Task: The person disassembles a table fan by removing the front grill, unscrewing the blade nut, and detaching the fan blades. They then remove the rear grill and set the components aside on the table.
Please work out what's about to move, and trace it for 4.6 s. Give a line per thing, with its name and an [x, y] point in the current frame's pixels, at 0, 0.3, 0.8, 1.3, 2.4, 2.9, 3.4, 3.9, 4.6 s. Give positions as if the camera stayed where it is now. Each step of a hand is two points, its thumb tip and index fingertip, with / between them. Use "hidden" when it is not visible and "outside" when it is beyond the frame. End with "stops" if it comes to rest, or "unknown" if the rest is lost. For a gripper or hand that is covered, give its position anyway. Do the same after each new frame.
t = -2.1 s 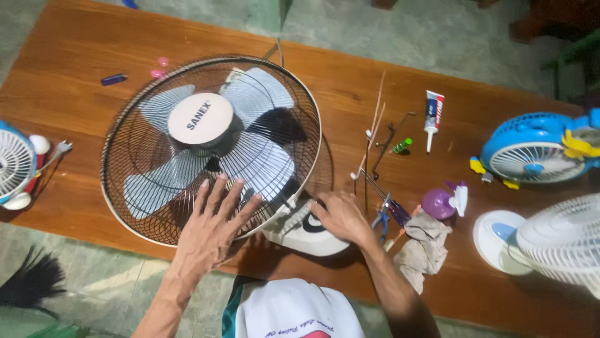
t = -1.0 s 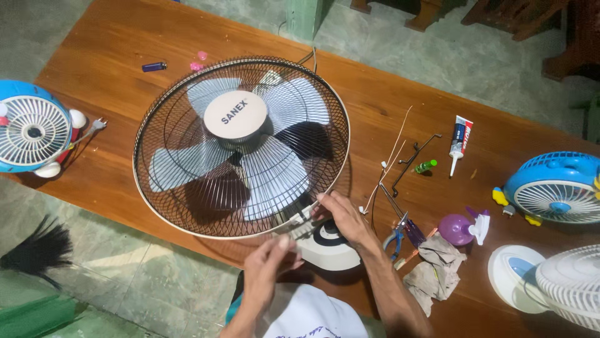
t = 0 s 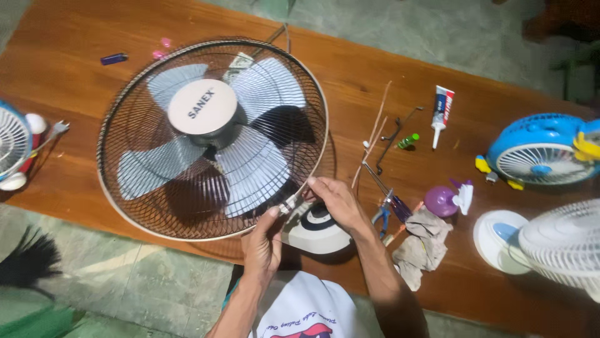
screwdriver with red and purple handle: [389, 196] [388, 194] [387, 191] [387, 194] [393, 161] [358, 161] [354, 159] [351, 158] [349, 160]
left hand: [272, 213]/[269, 204] [270, 217]/[263, 206] [269, 214]/[270, 211] [271, 211]/[271, 205] [281, 214]/[281, 207] [279, 212]/[281, 208] [280, 212]/[280, 206] [281, 212]/[283, 207] [283, 211]/[288, 205]
right hand: [313, 180]/[305, 190] [366, 175]/[362, 174] [401, 193]/[398, 190] [381, 202]/[391, 204] [420, 147]/[420, 137] [375, 142]/[373, 130] [368, 140]/[366, 133] [359, 132]/[363, 145] [362, 136]/[363, 148]

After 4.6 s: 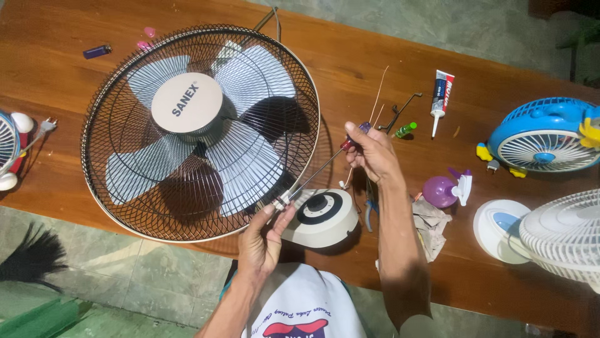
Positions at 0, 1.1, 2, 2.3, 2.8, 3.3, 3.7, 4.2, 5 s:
right hand: [351, 126]/[353, 138] [352, 122]/[352, 114] [342, 132]/[342, 126] [344, 131]/[358, 108] [356, 118]/[356, 112] [359, 119]/[356, 115] [359, 122]/[356, 119] [357, 126]/[356, 129] [359, 128]/[360, 132]

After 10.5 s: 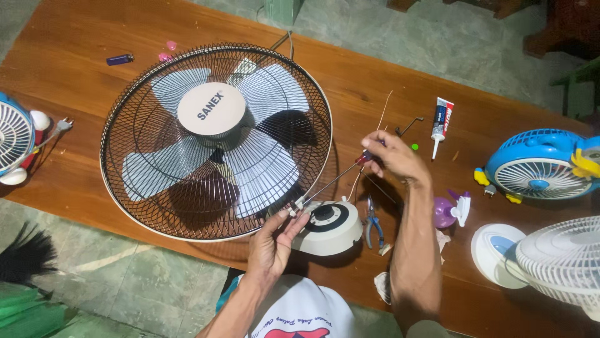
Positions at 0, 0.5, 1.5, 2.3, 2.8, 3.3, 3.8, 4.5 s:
screwdriver with red and purple handle: [349, 169] [350, 168] [350, 168] [349, 169] [349, 168] [364, 162] [350, 180] hidden
right hand: [366, 144]/[364, 143] [367, 144]/[366, 138] [369, 143]/[365, 138] [367, 145]/[366, 137] [367, 144]/[365, 139] [388, 155]/[387, 159] [364, 174]/[368, 182] [348, 165]/[344, 168]

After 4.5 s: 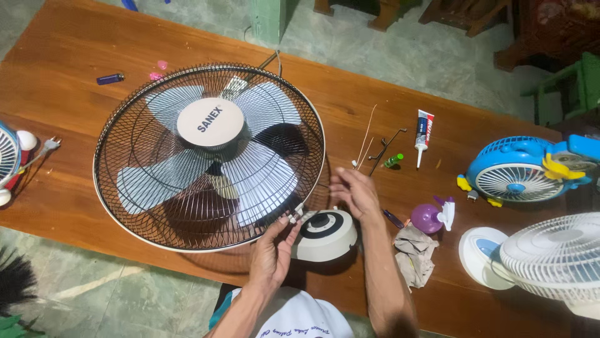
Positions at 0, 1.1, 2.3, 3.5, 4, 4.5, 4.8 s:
cream plastic grill retaining ring: [210, 158] [209, 157] [248, 145] [188, 105] [103, 79] [94, 95] [129, 108]
black wire front grill with SANEX badge: [210, 146] [211, 143] [264, 122] stops
white table fan body with grey-blue blades: [229, 171] [229, 172] [264, 164] stops
left hand: [282, 219]/[282, 211] [266, 209]/[277, 203] [299, 198]/[303, 198] [208, 218]/[215, 210] [126, 200]/[145, 196] [88, 178]/[99, 176] [93, 166]/[101, 166]
right hand: [341, 170]/[337, 174] [309, 176]/[313, 178] [323, 155]/[330, 154] [306, 155]/[315, 136] [168, 173]/[187, 139] [144, 150]/[158, 135] [169, 147]/[173, 150]

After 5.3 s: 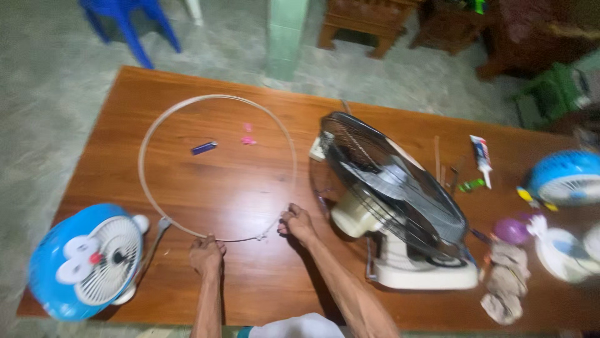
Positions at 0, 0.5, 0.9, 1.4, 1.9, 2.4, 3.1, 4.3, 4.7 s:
black wire front grill with SANEX badge: [398, 178] [398, 178] [398, 178] [398, 178] [399, 173] [381, 177] [407, 167] [253, 205] [242, 198]
left hand: [212, 234]/[208, 235] [315, 223]/[309, 213] [392, 227]/[384, 215] [437, 199]/[427, 183] [407, 169]/[379, 157] [382, 162]/[352, 152] [401, 175]/[356, 162] [226, 227]/[245, 210] [200, 277]/[219, 246]
right hand: [283, 213]/[287, 206] [339, 243]/[333, 225] [446, 263]/[428, 245] [500, 214]/[487, 204] [456, 189]/[449, 190] [435, 179]/[427, 183] [468, 179]/[461, 180] [325, 293]/[340, 278] [275, 276]/[277, 276]

